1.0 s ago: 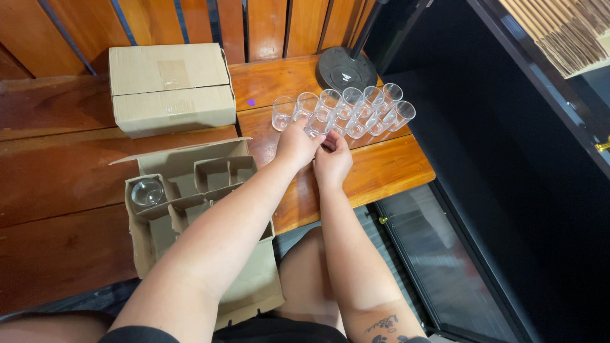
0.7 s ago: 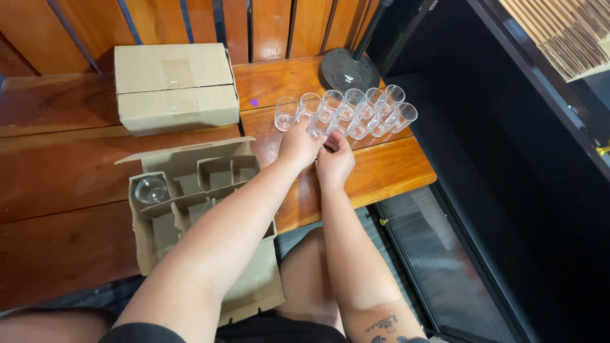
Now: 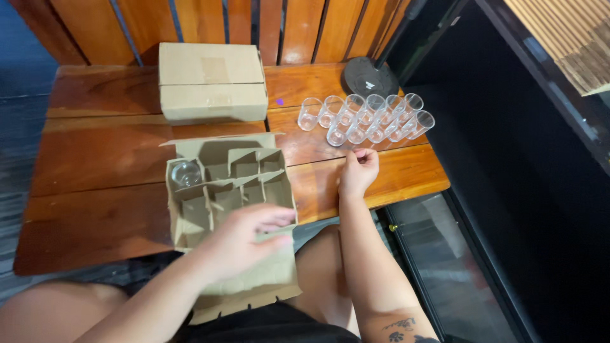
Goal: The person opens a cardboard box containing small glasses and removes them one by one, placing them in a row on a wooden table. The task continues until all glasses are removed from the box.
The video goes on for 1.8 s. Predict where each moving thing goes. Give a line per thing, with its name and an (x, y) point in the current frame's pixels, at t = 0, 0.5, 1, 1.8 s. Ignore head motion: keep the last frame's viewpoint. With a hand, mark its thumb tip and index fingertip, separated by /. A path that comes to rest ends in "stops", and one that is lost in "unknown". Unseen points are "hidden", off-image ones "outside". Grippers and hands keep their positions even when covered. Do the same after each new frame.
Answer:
left hand: (287, 239)/(294, 214) (166, 190)/(166, 175) (173, 188)/(171, 168) (178, 187)/(177, 167)
right hand: (351, 154)/(359, 155) (265, 154)/(261, 152) (199, 180)/(194, 163) (189, 187)/(197, 164)

